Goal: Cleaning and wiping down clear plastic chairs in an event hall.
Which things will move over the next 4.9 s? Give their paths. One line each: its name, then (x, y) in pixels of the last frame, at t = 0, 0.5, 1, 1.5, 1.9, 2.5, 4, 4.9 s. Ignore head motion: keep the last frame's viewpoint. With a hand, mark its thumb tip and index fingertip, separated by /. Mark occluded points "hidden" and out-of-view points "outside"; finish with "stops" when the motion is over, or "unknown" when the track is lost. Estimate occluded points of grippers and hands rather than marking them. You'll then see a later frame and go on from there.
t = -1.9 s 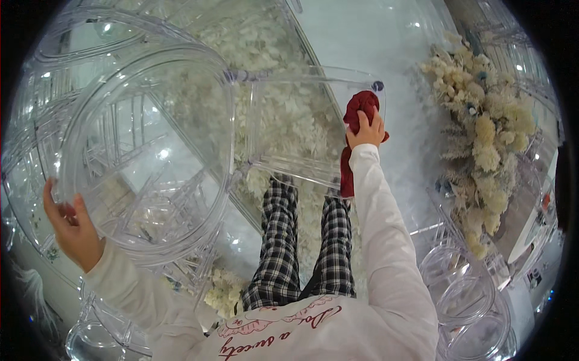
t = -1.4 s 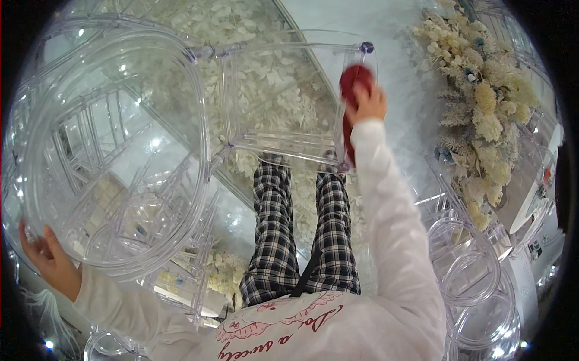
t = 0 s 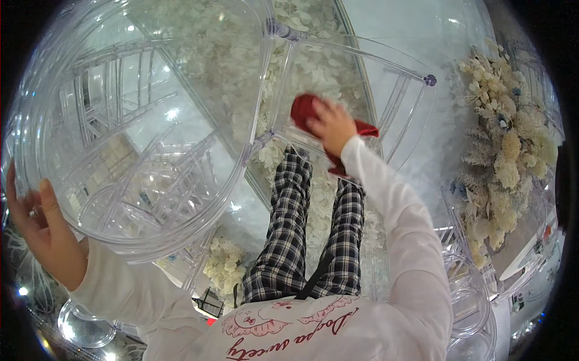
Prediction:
red cleaning cloth: (312, 116) (294, 131) (395, 139) (403, 103) (187, 163) (180, 199) (376, 274) (306, 342)
clear plastic round-back chair: (276, 99) (271, 100) (283, 93) (270, 101) (237, 107) (248, 113) (375, 319) outside
right hand: (321, 125)/(311, 114) (300, 147)/(292, 139) (376, 151)/(393, 135) (387, 110)/(404, 98) (156, 236)/(150, 229) (173, 241)/(163, 222) (381, 288)/(381, 282) (304, 351)/(310, 347)

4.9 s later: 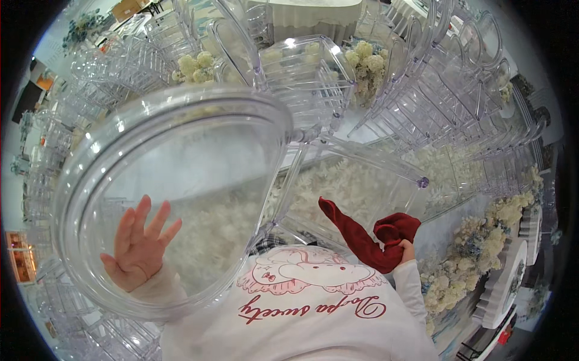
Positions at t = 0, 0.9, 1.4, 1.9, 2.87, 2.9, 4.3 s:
red cleaning cloth: (375, 242) (395, 189) (377, 69) (343, 67) (257, 208) (252, 205) (65, 179)
clear plastic round-back chair: (294, 190) (256, 134) (285, 32) (270, 71) outside stops
left hand: (99, 256)/(128, 205) (83, 276)/(66, 215) unknown
right hand: (398, 244)/(394, 235) (427, 177)/(423, 171) (395, 43)/(392, 44) (349, 38)/(347, 40) (235, 170)/(236, 167) (233, 172)/(234, 168) (59, 168)/(60, 171)

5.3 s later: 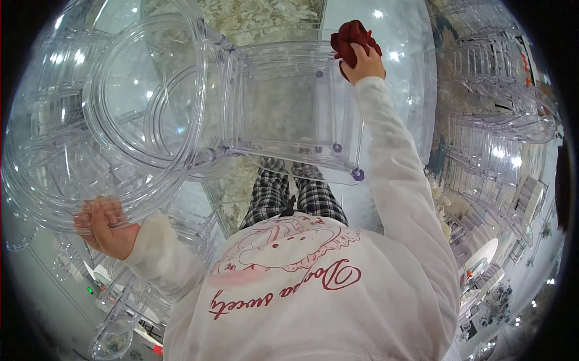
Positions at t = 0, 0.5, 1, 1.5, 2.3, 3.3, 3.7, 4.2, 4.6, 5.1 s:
red cleaning cloth: (353, 42) (342, 137) (310, 109) (315, 49) (366, 79) (238, 85) (185, 120) (145, 44) (166, 32) (377, 133)
clear plastic round-back chair: (240, 99) (235, 102) (231, 103) (237, 101) (232, 107) (214, 117) (192, 130) (178, 138) (183, 137) (227, 113)
left hand: (98, 202)/(91, 219) (96, 208)/(93, 224) (102, 205)/(99, 226) (95, 206)/(95, 222) (102, 200)/(98, 221) (113, 199)/(106, 212) (98, 210)/(115, 207) (95, 212)/(118, 202) (88, 216)/(112, 201) (77, 77)/(114, 39)
right hand: (346, 65)/(353, 47) (335, 171)/(334, 146) (306, 143)/(303, 117) (299, 69)/(310, 45) (357, 101)/(365, 81) (244, 108)/(236, 89) (185, 137)/(176, 107) (145, 75)/(141, 43) (163, 54)/(171, 17) (391, 126)/(383, 114)

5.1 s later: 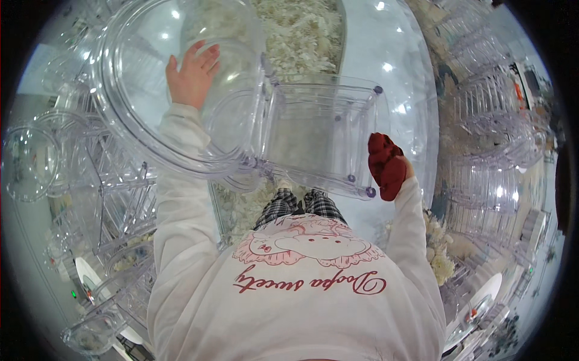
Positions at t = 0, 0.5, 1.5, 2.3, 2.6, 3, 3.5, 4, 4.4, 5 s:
red cleaning cloth: (386, 165) (392, 206) (358, 299) hidden hidden hidden (362, 206) (351, 121) (337, 179) (303, 141)
clear plastic round-back chair: (276, 126) (337, 181) (417, 291) (406, 276) (385, 285) (385, 285) (385, 285) hidden hidden hidden
clear plastic round-back chair: hidden hidden hidden (279, 126) (279, 126) (279, 126) (279, 139) stops
left hand: (172, 54)/(203, 42) (104, 94)/(190, 37) (444, 213)/(442, 200) (390, 251)/(393, 247) (338, 240)/(337, 234) (237, 183)/(240, 181) (176, 120)/(196, 108) (198, 114)/(215, 101) (204, 117)/(216, 103) unknown
right hand: (397, 158)/(391, 150) (404, 197)/(396, 191) (371, 301)/(369, 293) unknown

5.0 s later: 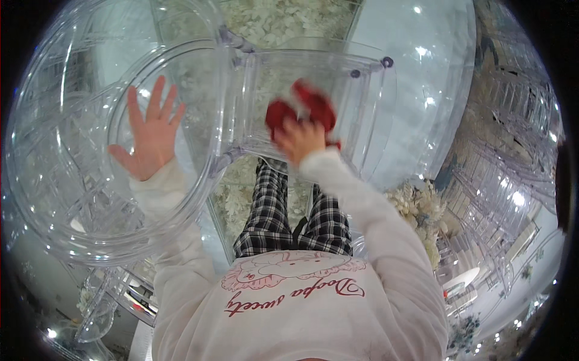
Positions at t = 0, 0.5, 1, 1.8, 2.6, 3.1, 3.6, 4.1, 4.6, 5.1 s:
red cleaning cloth: (300, 110) (280, 64) (335, 71) (261, 138) (381, 142) (372, 188) (366, 245) (318, 286) (261, 315) (254, 329)
clear plastic round-back chair: (257, 104) (263, 104) (270, 105) (284, 120) (275, 98) (266, 114) (268, 127) (279, 171) (273, 197) (310, 251)
right hand: (292, 141)/(287, 129) (265, 85)/(260, 70) (328, 69)/(325, 48) (256, 141)/(261, 116) (393, 137)/(398, 127) (408, 169)/(400, 151) (399, 258)/(401, 241) (341, 298)/(347, 285) (274, 326)/(281, 317) (259, 337)/(264, 330)

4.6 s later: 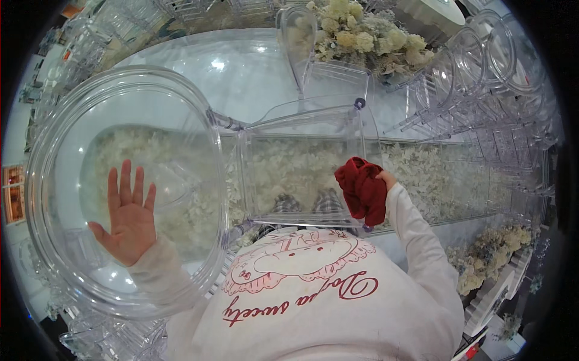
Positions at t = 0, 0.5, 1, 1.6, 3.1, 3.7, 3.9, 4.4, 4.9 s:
red cleaning cloth: (362, 189) (413, 203) (418, 147) (382, 103) (222, 98) (162, 151) (175, 157) (187, 166) (169, 160)
clear plastic round-back chair: (249, 176) (319, 138) (358, 79) (331, 85) hidden hidden hidden hidden hidden
clear plastic round-back chair: hidden hidden hidden hidden (175, 192) (168, 205) (169, 205) (175, 208) (175, 208)
right hand: (382, 170)/(370, 161) (431, 196)/(420, 187) (426, 150)/(418, 146) (379, 114)/(375, 109) (214, 100)/(217, 95) (170, 163)/(163, 159) (186, 163)/(182, 164) (192, 168)/(194, 167) (177, 163)/(172, 165)

